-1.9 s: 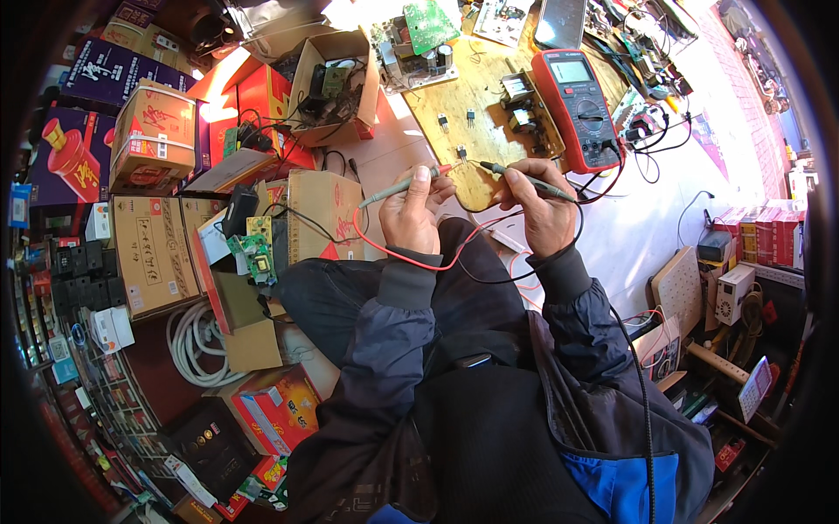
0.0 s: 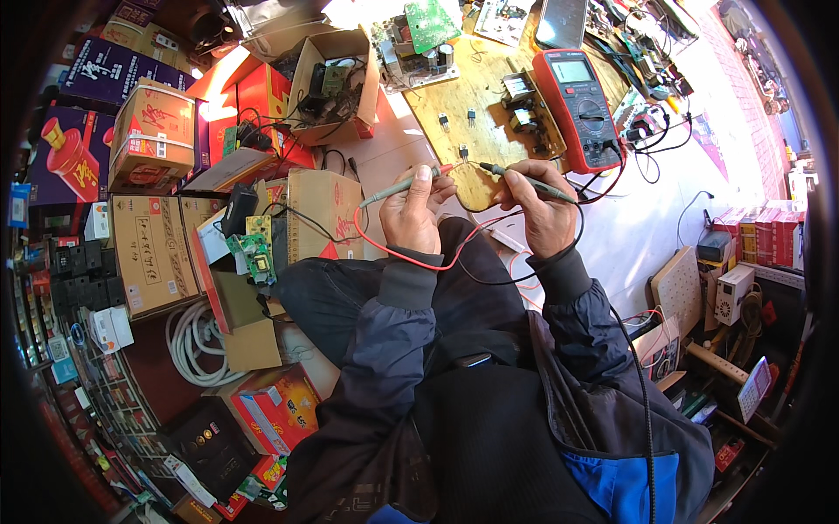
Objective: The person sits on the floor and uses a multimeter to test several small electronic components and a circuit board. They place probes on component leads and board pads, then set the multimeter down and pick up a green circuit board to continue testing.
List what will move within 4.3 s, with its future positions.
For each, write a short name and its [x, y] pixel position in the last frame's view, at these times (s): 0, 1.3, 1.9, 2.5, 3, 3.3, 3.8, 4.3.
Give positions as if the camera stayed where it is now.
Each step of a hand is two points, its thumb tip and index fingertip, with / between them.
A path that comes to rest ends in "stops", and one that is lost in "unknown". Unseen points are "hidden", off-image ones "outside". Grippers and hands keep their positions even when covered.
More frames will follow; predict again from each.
red multimeter probe: [404, 185] [412, 230] [444, 286] [490, 234] [545, 297] [540, 251] [536, 200] [524, 195]
black multimeter probe: [528, 181] [533, 223] [462, 259] [434, 274] [320, 242] [343, 238] [397, 200] [410, 198]
left hand: [418, 170]/[430, 163] [433, 220]/[434, 196] [455, 280]/[439, 232] [436, 265]/[421, 228] [350, 242]/[324, 211] [336, 227]/[364, 200] [427, 186]/[428, 172] [441, 183]/[438, 170]
right hand: [513, 176]/[509, 173] [514, 223]/[512, 206] [484, 295]/[459, 279] [487, 296]/[483, 289] [526, 300]/[550, 299] [559, 249]/[532, 236] [517, 185]/[523, 184] [503, 187]/[505, 180]

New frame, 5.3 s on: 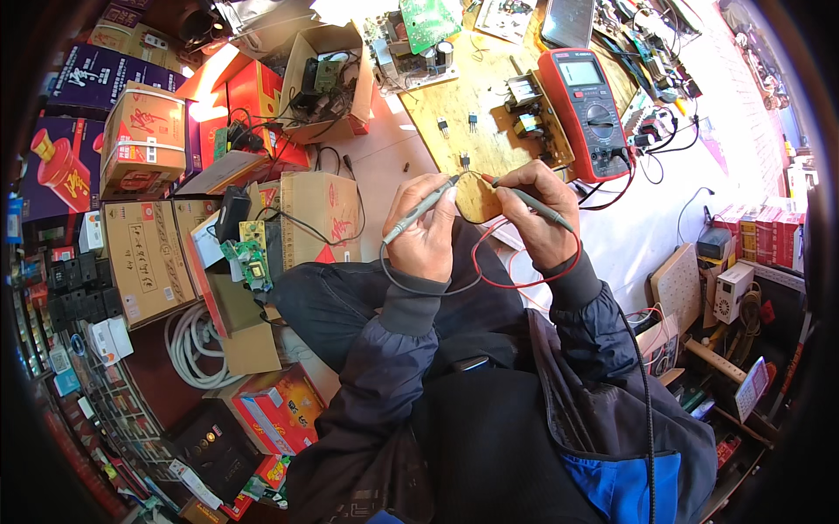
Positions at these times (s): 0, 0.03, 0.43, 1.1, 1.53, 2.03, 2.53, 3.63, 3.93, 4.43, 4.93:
black multimeter probe: [421, 210] [421, 210] [424, 211] [421, 211] [424, 212] [429, 213] [439, 221] [438, 225] [437, 226] [440, 223] [448, 222]
left hand: [450, 196]/[444, 179] [450, 196]/[444, 179] [451, 195]/[446, 180] [446, 197]/[443, 181] [447, 197]/[443, 182] [452, 198]/[447, 181] [457, 199]/[456, 181] stops

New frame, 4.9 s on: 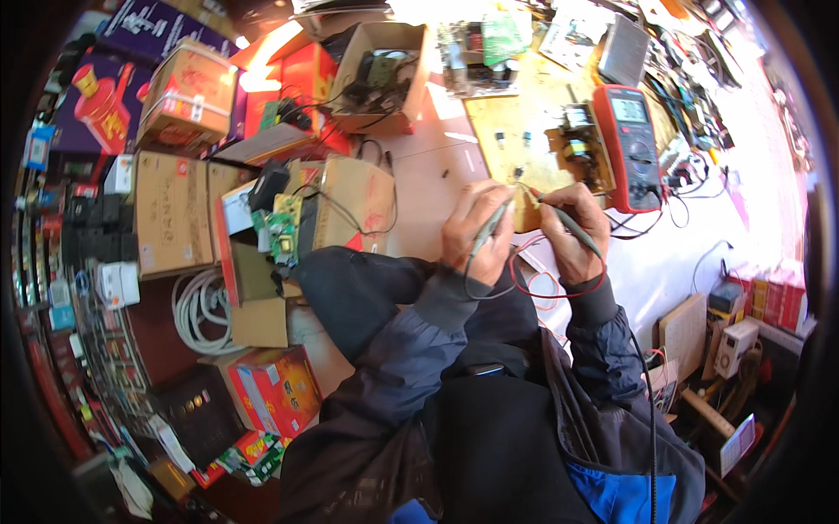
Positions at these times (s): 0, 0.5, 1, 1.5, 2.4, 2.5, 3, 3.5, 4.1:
red multimeter probe: [568, 221] [586, 244] [549, 292] [547, 308] [510, 300] [516, 298] [546, 283] [533, 267] [526, 285]
black multimeter probe: [490, 227] [488, 258] [500, 290] [470, 302] [466, 281] [471, 278] [458, 244] [514, 265] [513, 283]
left hand: [509, 208]/[510, 191] [507, 238]/[506, 211] [512, 298]/[508, 240] [474, 301]/[478, 275] [464, 297]/[465, 267] [472, 295]/[470, 264] [458, 268]/[457, 238] [520, 304]/[503, 260] [462, 87]/[440, 23]
right hand: [549, 210]/[552, 204] [565, 227]/[561, 211] [514, 290]/[529, 249] [507, 302]/[521, 269] [503, 307]/[497, 252] [508, 314]/[505, 245] [542, 325]/[526, 226] [520, 285]/[521, 256] [513, 300]/[518, 267]

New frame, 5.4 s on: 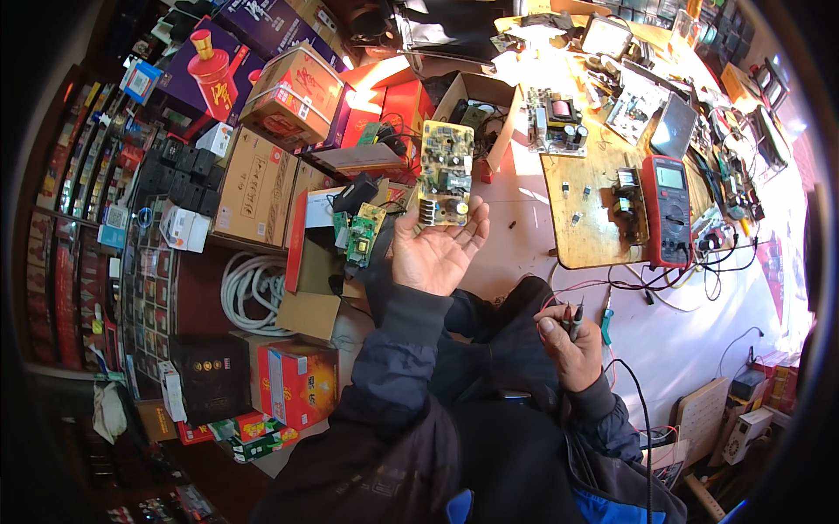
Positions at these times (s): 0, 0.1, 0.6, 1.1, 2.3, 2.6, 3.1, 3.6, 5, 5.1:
red multimeter probe: [566, 324] [560, 324] [563, 324] [564, 318] [537, 329] [528, 318] [541, 325] [547, 317] [551, 308] [551, 307]
black multimeter probe: [575, 324] [570, 324] [570, 330] [572, 324] [546, 326] [540, 317] [556, 321] [560, 312] stops
yellow circuit board with green underside: [446, 174] [455, 167] [531, 58] [526, 54] hidden hidden hidden hidden hidden hidden
green circuit board with heatsinks: [355, 240] [355, 240] hidden hidden [351, 241] [380, 258] [479, 318] [487, 305] stops
left hand: [414, 202]/[465, 193] [425, 195]/[466, 185] [543, 67]/[523, 57] [535, 66]/[524, 69] [367, 254]/[344, 245] [395, 281]/[369, 252] [453, 337]/[461, 290] [459, 327]/[459, 259] [503, 327]/[496, 273] [503, 327]/[496, 275]
right hand: [543, 324]/[537, 323] [538, 325]/[532, 324] [545, 331]/[541, 328] [547, 323]/[545, 319] [520, 334]/[516, 331] [510, 319]/[510, 310] [517, 343]/[523, 291] [523, 338]/[531, 284] [530, 321]/[541, 286] [530, 321]/[540, 286]

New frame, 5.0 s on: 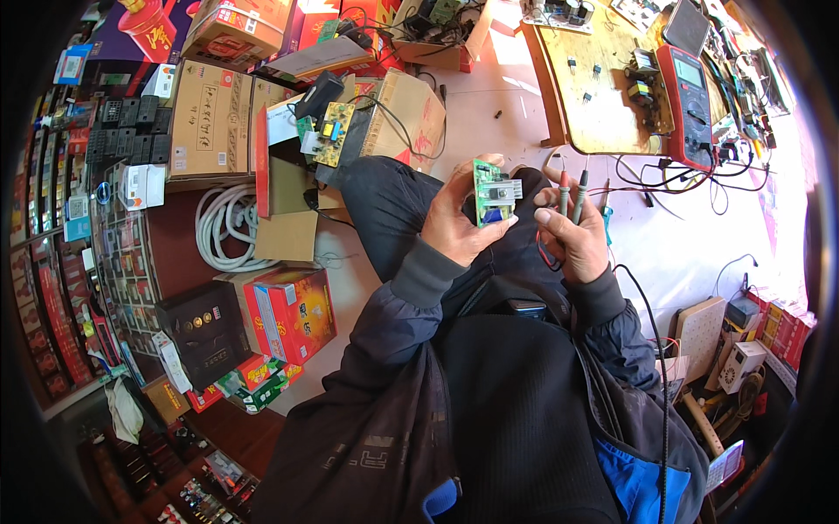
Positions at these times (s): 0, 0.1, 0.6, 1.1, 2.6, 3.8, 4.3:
red multimeter probe: [564, 200] [564, 200] [563, 202] [561, 203] [547, 215] stops
black multimeter probe: [579, 200] [579, 200] [580, 202] [578, 203] [563, 214] [559, 214] [557, 211]
green circuit board with heatsinks: [492, 194] [492, 194] [470, 188] [469, 188] [480, 192] [475, 190] [482, 194]
left hand: [509, 224]/[496, 160] [510, 224]/[497, 162] [507, 221]/[490, 155] [504, 223]/[488, 155] [474, 225]/[499, 156] [484, 231]/[494, 159] [488, 237]/[501, 167]
right hand: [542, 216]/[549, 175] [542, 216]/[548, 175] [541, 218]/[547, 177] [537, 222]/[544, 179] [515, 240]/[529, 181] [516, 236]/[527, 180] [518, 230]/[525, 184]

